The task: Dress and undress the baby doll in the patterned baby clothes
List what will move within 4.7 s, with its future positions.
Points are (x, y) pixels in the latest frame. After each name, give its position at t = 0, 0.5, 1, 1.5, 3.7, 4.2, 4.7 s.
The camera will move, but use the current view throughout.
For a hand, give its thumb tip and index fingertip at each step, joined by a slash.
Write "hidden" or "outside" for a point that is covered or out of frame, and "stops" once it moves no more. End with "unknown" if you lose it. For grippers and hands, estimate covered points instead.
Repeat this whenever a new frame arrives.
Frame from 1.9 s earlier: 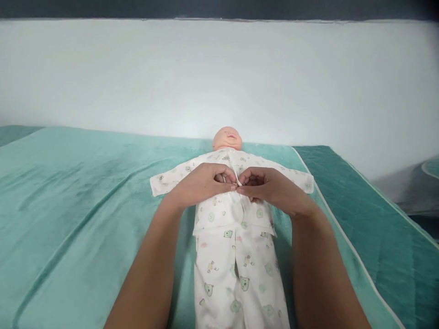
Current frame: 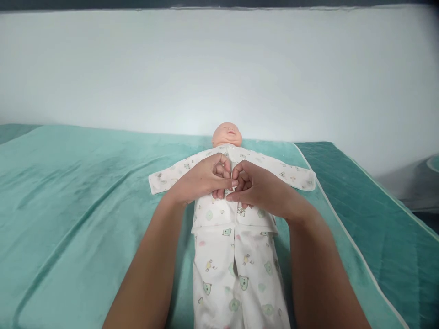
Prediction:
white patterned baby shirt: (233, 194) (231, 192) (232, 192) (231, 187) (232, 182) stops
left hand: (241, 184)/(229, 177) (229, 188)/(229, 178) (233, 184)/(235, 184) (216, 153)/(217, 159) (148, 183)/(147, 167) (145, 182)/(146, 166) (146, 190)/(148, 179)
right hand: (229, 198)/(235, 184) (226, 197)/(231, 183) (240, 169)/(242, 170) (247, 159)/(246, 155) unknown

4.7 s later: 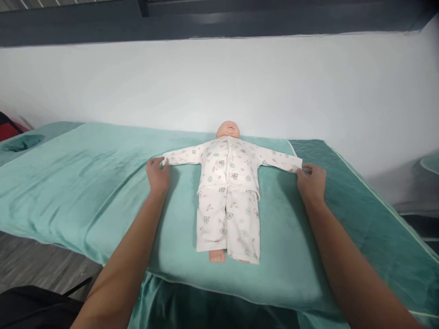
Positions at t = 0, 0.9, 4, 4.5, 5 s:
white patterned baby pants: (228, 222) (228, 217) (230, 209) stops
left hand: (165, 166)/(167, 159) (199, 258)/(200, 259) unknown

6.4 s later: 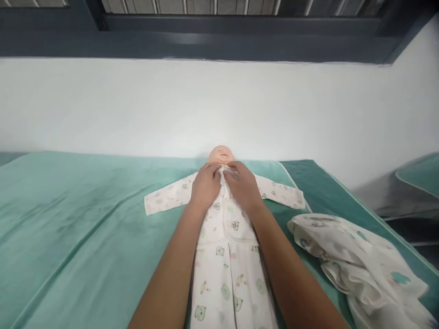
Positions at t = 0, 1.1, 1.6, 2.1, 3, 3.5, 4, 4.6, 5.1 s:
left hand: (217, 171)/(225, 167) (216, 174)/(225, 171) (216, 173)/(227, 169) (217, 178)/(230, 169) (220, 174)/(229, 166) (225, 177)/(228, 181) (224, 184)/(225, 182) (229, 181)/(235, 183) (228, 184)/(233, 180)
right hand: (228, 172)/(226, 168) (231, 175)/(224, 173) (231, 174)/(225, 177) (232, 176)/(226, 168) (233, 174)/(227, 167) (236, 172)/(231, 168) (238, 181)/(232, 180) (237, 185)/(230, 172) (238, 182)/(235, 184)

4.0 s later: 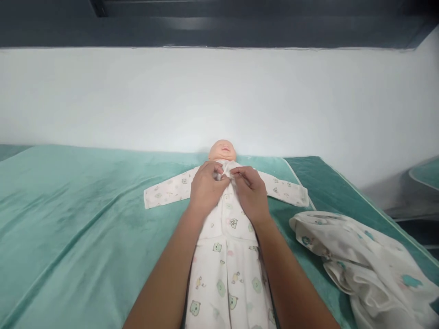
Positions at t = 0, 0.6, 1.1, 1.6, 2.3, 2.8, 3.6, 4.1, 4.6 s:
white patterned baby shirt: (227, 201) (228, 198) (228, 198) (229, 201) (226, 204) (226, 204) (228, 202) (221, 205) (198, 194)
left hand: (223, 179)/(224, 177) (229, 175)/(235, 177) (227, 178)/(232, 175) (230, 199)/(231, 200) (227, 198)/(225, 202) (224, 200)/(225, 203) (230, 199)/(224, 197) (213, 193)/(210, 199) (174, 183)/(172, 185)
right hand: (238, 175)/(231, 174) (236, 180)/(229, 166) (237, 176)/(235, 179) (239, 178)/(236, 181) (233, 197)/(230, 200) (231, 200)/(230, 203) (268, 187)/(269, 190) (249, 183)/(252, 179) (270, 175)/(270, 171)

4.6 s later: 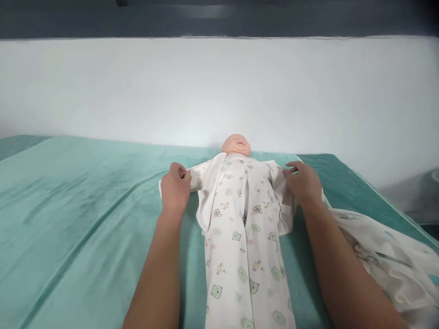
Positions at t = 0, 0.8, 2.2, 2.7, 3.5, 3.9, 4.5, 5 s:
white patterned baby shirt: (211, 186) (199, 190) (201, 194) (200, 198) (209, 200) (205, 202) (202, 201) (289, 191)
baby doll: (241, 195) (241, 195) (237, 196) (237, 196) (253, 197) (245, 198) (241, 192) (241, 192)
left hand: (189, 174)/(188, 175) (186, 173)/(186, 179) (188, 174)/(196, 167) (188, 174)/(191, 173) (182, 182)/(185, 171) (201, 177)/(202, 166) (190, 181)/(193, 168) (278, 177)/(276, 180)
right hand: (285, 170)/(284, 166) (276, 172)/(265, 166) (216, 178)/(212, 173) (197, 181)/(197, 180) (212, 165)/(206, 162) (204, 170)/(200, 167) (275, 177)/(267, 163) (283, 171)/(281, 164)

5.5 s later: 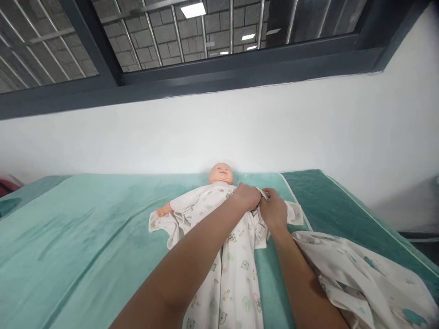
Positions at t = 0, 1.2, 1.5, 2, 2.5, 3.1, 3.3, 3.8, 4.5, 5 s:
white patterned baby pants: (230, 260) (230, 260) (230, 260) (230, 260) (208, 253) (208, 274) (208, 281) (212, 294) (214, 309) (212, 299)
baby doll: (221, 218) (204, 219) (203, 218) (208, 219) (215, 218) stops
left hand: (257, 203)/(257, 200) (242, 197)/(237, 188) (241, 194)/(234, 187) (260, 207)/(250, 198) (196, 196)/(199, 191) (206, 204)/(207, 206) (207, 205)/(207, 206) (199, 212)/(196, 218) (194, 259)/(184, 256) (191, 235)/(189, 237)
right hand: (264, 196)/(262, 191) (270, 196)/(274, 190) (271, 197)/(274, 189) (286, 195)/(292, 188) (226, 205)/(223, 197) (213, 219)/(218, 200) (210, 220)/(218, 211) (232, 227)/(246, 240) (232, 250)/(246, 260) (227, 242)/(232, 242)

